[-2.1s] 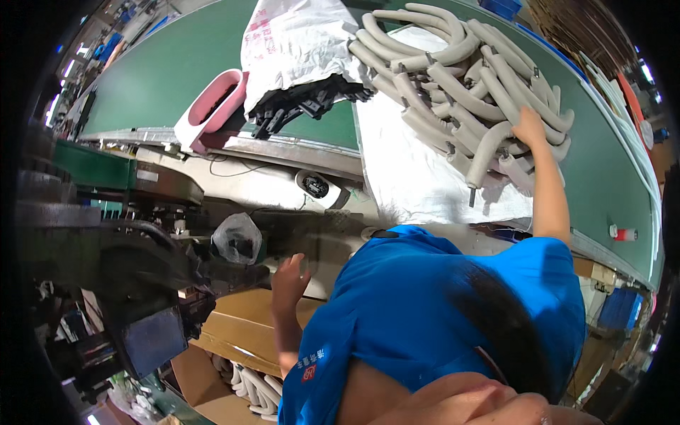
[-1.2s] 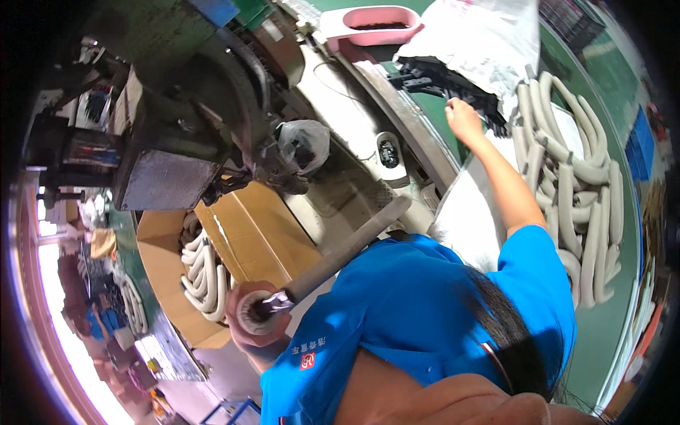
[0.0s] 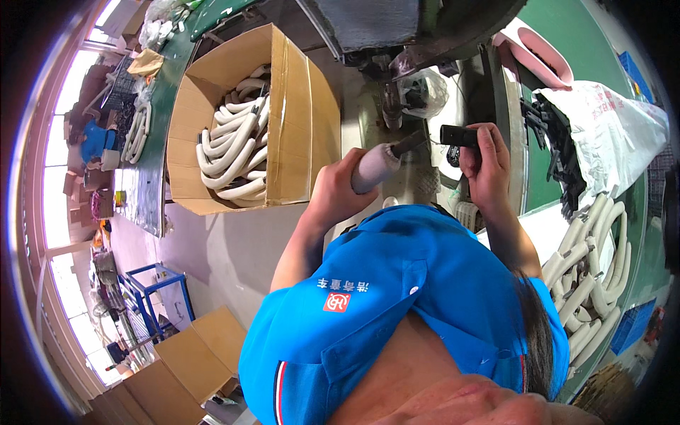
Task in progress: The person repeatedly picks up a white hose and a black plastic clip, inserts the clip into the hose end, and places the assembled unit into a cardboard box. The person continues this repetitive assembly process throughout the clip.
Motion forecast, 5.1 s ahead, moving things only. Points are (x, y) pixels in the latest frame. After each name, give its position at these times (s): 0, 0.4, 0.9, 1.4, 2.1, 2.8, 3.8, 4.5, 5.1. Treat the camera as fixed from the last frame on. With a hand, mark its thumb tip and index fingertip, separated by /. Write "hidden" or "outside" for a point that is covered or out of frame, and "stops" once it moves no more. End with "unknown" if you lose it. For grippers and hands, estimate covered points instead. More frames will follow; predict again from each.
white curved foam hose: (373, 169) (371, 170) (374, 184) (359, 177) (354, 177) (359, 174) (366, 117) (370, 103) (361, 104)
black plastic clip: (459, 136) (445, 128) (419, 160) (399, 149) (391, 148) (399, 145) (404, 107) (411, 98) (407, 95)
left hand: (374, 187)/(369, 158) (372, 189)/(370, 158) (366, 199)/(373, 176) (361, 192)/(360, 169) (357, 192)/(351, 169) (359, 192)/(355, 167) (361, 133)/(361, 110) (359, 122)/(357, 99) (346, 125)/(342, 103)
right hand: (484, 129)/(468, 131) (469, 120)/(454, 123) (436, 143)/(431, 150) (408, 99)/(415, 98) (403, 94)/(407, 95) (419, 76)/(421, 88) (406, 80)/(416, 65) (419, 75)/(423, 69) (413, 67)/(416, 74)

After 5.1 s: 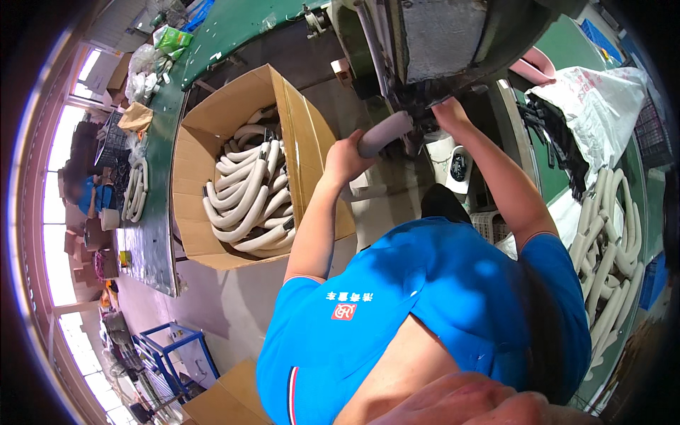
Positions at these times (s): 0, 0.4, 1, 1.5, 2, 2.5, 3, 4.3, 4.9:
white curved foam hose: (382, 135) (390, 193) (423, 204) (403, 234) (460, 216) (490, 176) (484, 220) (442, 215) (418, 200)
black plastic clip: (425, 120) (440, 188) (463, 201) (197, 182) (296, 163) (442, 153) (545, 158) hidden hidden
black plastic clip: hidden hidden hidden (545, 153) hidden hidden hidden (488, 171) (445, 168)
left hand: (372, 157)/(363, 136) (369, 211)/(370, 187) (411, 214)/(410, 196) (266, 227)/(262, 211) (373, 216)/(365, 208) (541, 184)/(531, 120) (513, 221)/(513, 191) (451, 232)/(454, 208) (424, 217)/(428, 195)
right hand: (426, 92)/(427, 99) (438, 163)/(458, 184) (488, 164)/(478, 176) (538, 158)/(541, 153) (468, 232)/(455, 201) (447, 252)/(439, 211) (446, 242)/(440, 222) (499, 154)/(493, 156) (459, 138)/(450, 153)

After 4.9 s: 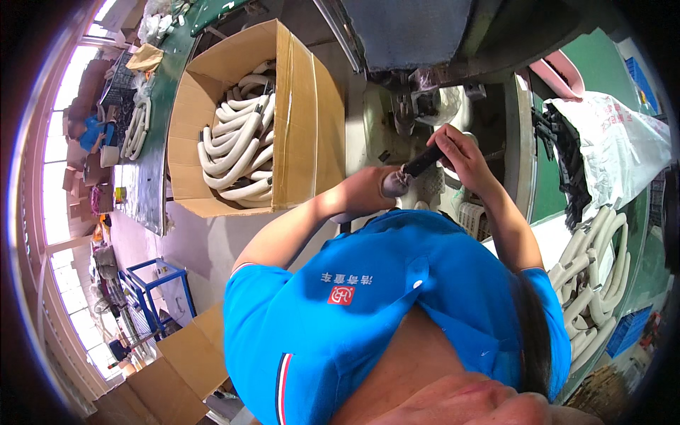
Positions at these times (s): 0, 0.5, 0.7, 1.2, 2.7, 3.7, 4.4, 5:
white curved foam hose: (391, 186) (376, 187) (371, 186) (370, 181) (352, 152) (365, 124) (346, 196) (335, 202)
black plastic clip: hidden (363, 124) (356, 132) (367, 140) hidden hidden (406, 182) hidden
black plastic clip: (424, 160) (410, 156) (399, 151) (397, 144) (418, 109) (421, 107) (407, 228) (372, 182)
left hand: (393, 204)/(403, 183) (386, 200)/(389, 174) (379, 197)/(382, 175) (380, 193)/(380, 178) (391, 142)/(393, 135) (370, 133)/(377, 103) (385, 229)/(386, 210) (346, 219)/(343, 191)
right hand: (446, 132)/(435, 145) (418, 104)/(413, 93) (427, 101)/(426, 88) (410, 101)/(412, 104) (424, 89)/(428, 74) (433, 86)/(439, 100) (406, 211)/(415, 226) (425, 182)/(423, 191)

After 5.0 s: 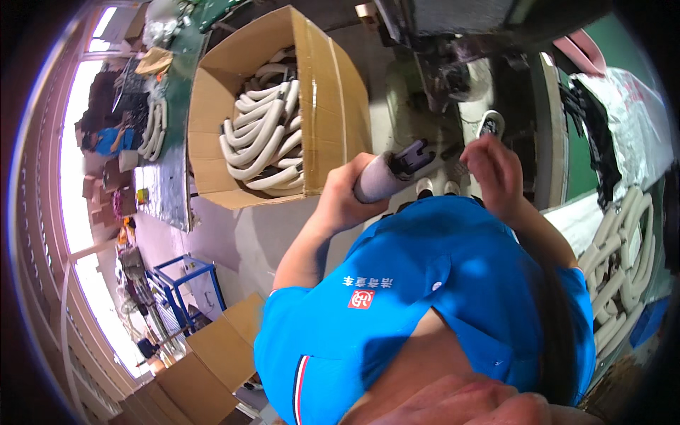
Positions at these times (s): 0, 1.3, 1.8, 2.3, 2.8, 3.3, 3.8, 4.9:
white curved foam hose: hidden hidden (604, 302) (569, 330) (621, 332) (605, 221) (575, 170) (470, 165)
black plastic clip: hidden hidden hidden hidden hidden hidden (584, 134) (534, 152)
left hand: (387, 198)/(383, 168) (409, 310)/(434, 340) (418, 424)/outside unknown
right hand: (470, 154)/(467, 164) (463, 161)/(453, 152) (546, 215)/(543, 204) (567, 336)/(567, 343) (565, 296)/(576, 308) (607, 301)/(600, 282) (586, 144)/(585, 143) (541, 156)/(525, 138)

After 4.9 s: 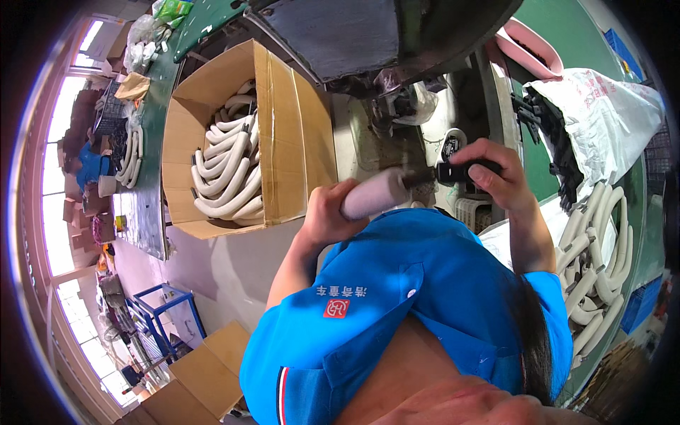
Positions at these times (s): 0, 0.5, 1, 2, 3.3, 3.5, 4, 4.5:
white curved foam hose: (372, 195) (342, 179) (329, 150) (316, 180) (338, 130) (342, 124) (330, 126) (323, 125)
black plastic clip: (463, 171) (406, 160) (393, 120) (370, 138) (385, 110) (387, 107) (395, 111) (398, 104)
left hand: (364, 217)/(364, 194) (350, 203)/(346, 181) (347, 176)/(337, 156) (334, 199)/(321, 183) (349, 158)/(343, 141) (348, 150)/(341, 133) (341, 152)/(334, 130) (338, 145)/(332, 126)
right hand: (470, 174)/(454, 158) (412, 134)/(414, 151) (410, 87)/(412, 87) (390, 98)/(388, 101) (383, 78)/(392, 65) (388, 77)/(396, 67) (397, 74)/(406, 69) (412, 79)/(410, 79)

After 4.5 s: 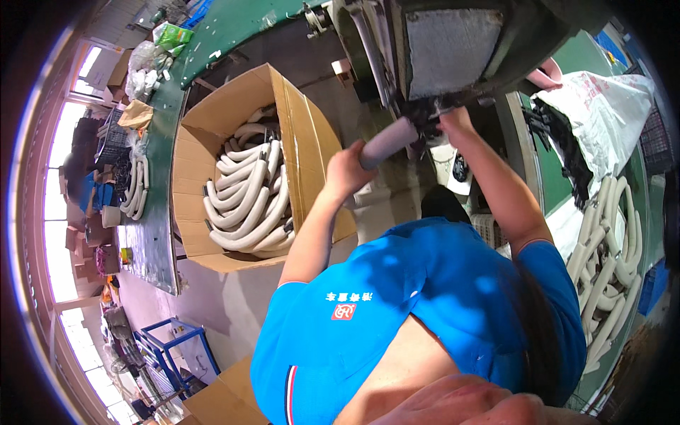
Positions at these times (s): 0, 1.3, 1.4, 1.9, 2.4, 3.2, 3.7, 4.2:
white curved foam hose: (386, 143) (428, 250) (431, 254) (427, 227) (465, 202) (499, 204) (499, 203) (458, 200)
black plastic clip: (427, 125) (477, 245) (478, 251) (273, 166) hidden hidden (517, 139) hidden
left hand: (373, 169)/(365, 150) (408, 258)/(404, 243) (413, 261)/(411, 245) (332, 211)/(328, 210) (492, 206)/(466, 132) (503, 229)/(489, 176) (503, 232)/(494, 167) (466, 220)/(466, 180)
right hand: (437, 100)/(433, 101) (470, 203)/(463, 231) (469, 212)/(466, 238) (508, 185)/(515, 178) (452, 255)/(449, 237) (509, 219)/(530, 168) (497, 208)/(514, 183) (533, 132)/(540, 130)

